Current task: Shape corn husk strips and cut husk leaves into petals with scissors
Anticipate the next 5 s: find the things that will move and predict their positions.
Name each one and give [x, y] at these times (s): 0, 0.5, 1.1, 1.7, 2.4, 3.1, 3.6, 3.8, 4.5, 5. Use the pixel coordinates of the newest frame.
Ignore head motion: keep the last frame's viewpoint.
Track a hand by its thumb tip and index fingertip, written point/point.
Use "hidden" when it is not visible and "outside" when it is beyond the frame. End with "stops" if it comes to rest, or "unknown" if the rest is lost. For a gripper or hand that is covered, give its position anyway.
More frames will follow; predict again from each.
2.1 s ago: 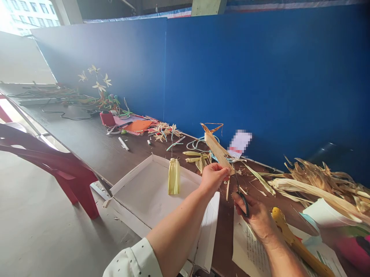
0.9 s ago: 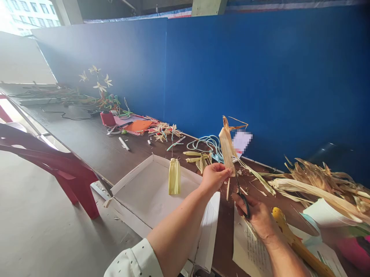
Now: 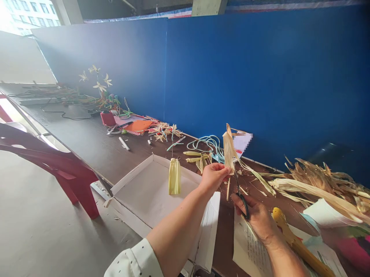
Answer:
dried tan corn husk leaf: [229, 150] [233, 151] [232, 152] [240, 159] [242, 158] [243, 159] [245, 159] [246, 160] [247, 161] [249, 162]
black-handled scissors: [240, 195] [242, 195] [242, 194] [246, 194] stops
left hand: [235, 167]/[229, 171] [238, 170]/[231, 173] [237, 169]/[232, 174] [246, 176]/[237, 180] [243, 176]/[235, 179] [241, 175]/[234, 178] [242, 175]/[233, 178] [244, 177]/[234, 179] [245, 178]/[235, 180] [242, 176]/[233, 179]
right hand: [232, 197]/[240, 212] [234, 195]/[242, 212] [233, 198]/[241, 211] [235, 195]/[242, 211] [236, 197]/[242, 209] [237, 197]/[243, 208] [236, 196]/[244, 210] [237, 193]/[243, 208] stops

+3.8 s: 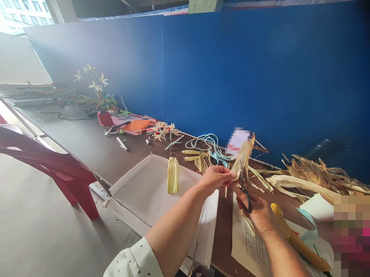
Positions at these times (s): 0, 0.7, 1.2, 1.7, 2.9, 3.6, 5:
dried tan corn husk leaf: [243, 158] [244, 158] [246, 159] [247, 160] [240, 147] [243, 145] [236, 146]
left hand: [241, 174]/[231, 176] [243, 175]/[233, 178] [239, 173]/[231, 176] [238, 172]/[231, 176] [234, 167]/[228, 170] stops
right hand: [235, 191]/[241, 205] [235, 188]/[240, 204] [236, 188]/[243, 205] [236, 189]/[243, 205] [232, 192]/[233, 205] [231, 194]/[237, 207] [231, 193]/[238, 208]

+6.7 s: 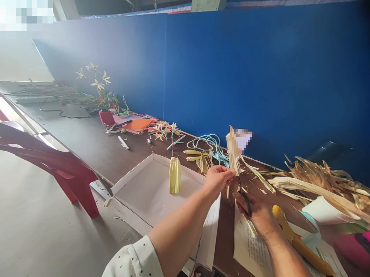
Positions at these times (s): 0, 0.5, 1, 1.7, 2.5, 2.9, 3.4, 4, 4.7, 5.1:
dried tan corn husk leaf: [234, 151] [233, 154] [229, 154] [231, 155] [233, 156] [234, 159] [237, 159] [237, 160] [233, 161] [231, 159]
left hand: [238, 171]/[233, 175] [240, 172]/[234, 176] [233, 164]/[228, 168] [235, 166]/[229, 171] [239, 169]/[231, 173] [239, 169]/[233, 174] [242, 173]/[235, 175] [243, 173]/[236, 175] [239, 167]/[231, 171] [241, 168]/[232, 171]

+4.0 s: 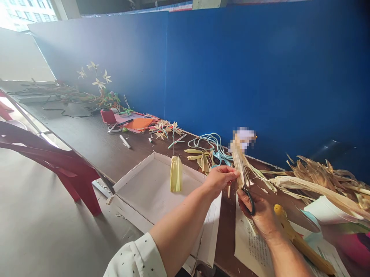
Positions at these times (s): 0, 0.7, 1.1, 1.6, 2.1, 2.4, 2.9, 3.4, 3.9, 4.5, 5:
dried tan corn husk leaf: [238, 158] [234, 160] [233, 158] [232, 158] stops
left hand: [244, 172]/[237, 174] [240, 165]/[232, 170] [243, 166]/[233, 170] [241, 166]/[233, 170] [241, 165]/[232, 169] [240, 165]/[232, 170] stops

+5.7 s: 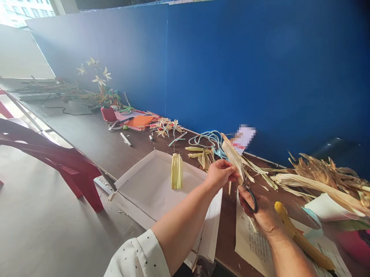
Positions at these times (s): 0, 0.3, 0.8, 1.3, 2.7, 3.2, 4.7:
dried tan corn husk leaf: [232, 156] [233, 156] [234, 154] [232, 149] [229, 145] [223, 145] [220, 147]
left hand: [240, 165]/[232, 167] [240, 164]/[232, 167] [239, 163]/[231, 166] [232, 158]/[229, 160] [235, 162]/[230, 166] [232, 161]/[228, 164] [234, 158]/[227, 164]
right hand: [238, 187]/[244, 203] [237, 188]/[245, 203] [235, 190]/[242, 203] [234, 194]/[239, 203] [236, 190]/[238, 203] [234, 191]/[237, 203] [235, 193]/[242, 203]

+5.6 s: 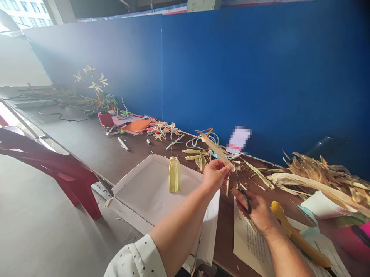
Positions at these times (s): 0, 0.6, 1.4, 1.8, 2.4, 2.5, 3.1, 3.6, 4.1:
dried tan corn husk leaf: [216, 150] [225, 154] [229, 148] [231, 145] [226, 134] stops
black-handled scissors: [241, 190] [248, 189] [248, 188] [247, 183] [241, 165] stops
left hand: [233, 165]/[228, 166] [241, 167]/[239, 169] [242, 164]/[238, 167] [242, 162]/[238, 164] [238, 148]/[234, 150] [239, 148]/[234, 151] [239, 149]/[233, 152] [238, 149]/[231, 153] [236, 147]/[231, 152]
right hand: [233, 192]/[240, 206] [239, 189]/[246, 204] [240, 189]/[245, 202] [238, 183]/[242, 195] [234, 164]/[238, 175] [234, 165]/[238, 177] [231, 165]/[232, 176] [233, 166]/[235, 178] [232, 166]/[237, 178]

